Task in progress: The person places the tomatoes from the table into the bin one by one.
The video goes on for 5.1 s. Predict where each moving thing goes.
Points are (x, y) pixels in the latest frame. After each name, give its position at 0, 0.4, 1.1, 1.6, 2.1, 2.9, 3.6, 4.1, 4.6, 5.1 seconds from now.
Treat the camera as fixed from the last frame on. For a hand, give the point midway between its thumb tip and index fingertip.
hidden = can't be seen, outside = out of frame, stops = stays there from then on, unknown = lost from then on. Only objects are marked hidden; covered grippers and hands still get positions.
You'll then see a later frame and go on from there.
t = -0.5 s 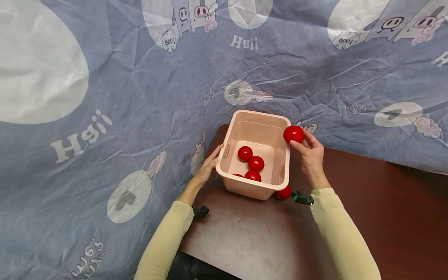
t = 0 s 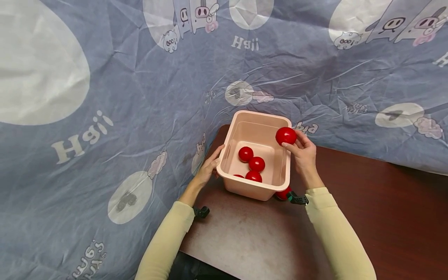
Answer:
red tomato: (286, 137) (274, 173) stops
red tomato: (283, 193) (283, 193) (283, 193) (283, 193) (284, 193) (282, 195) (290, 186) (297, 173) (300, 162) (301, 152)
right hand: (294, 135) (293, 136) (308, 149) (299, 172) (293, 184) (290, 191) (297, 182) (305, 170) (309, 159) (310, 148)

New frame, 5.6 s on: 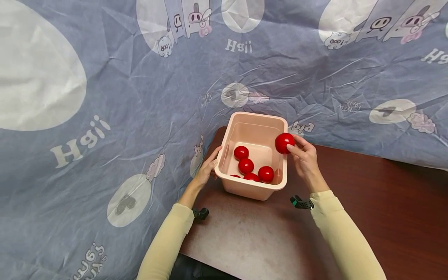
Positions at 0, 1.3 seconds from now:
red tomato: (284, 143) (250, 165)

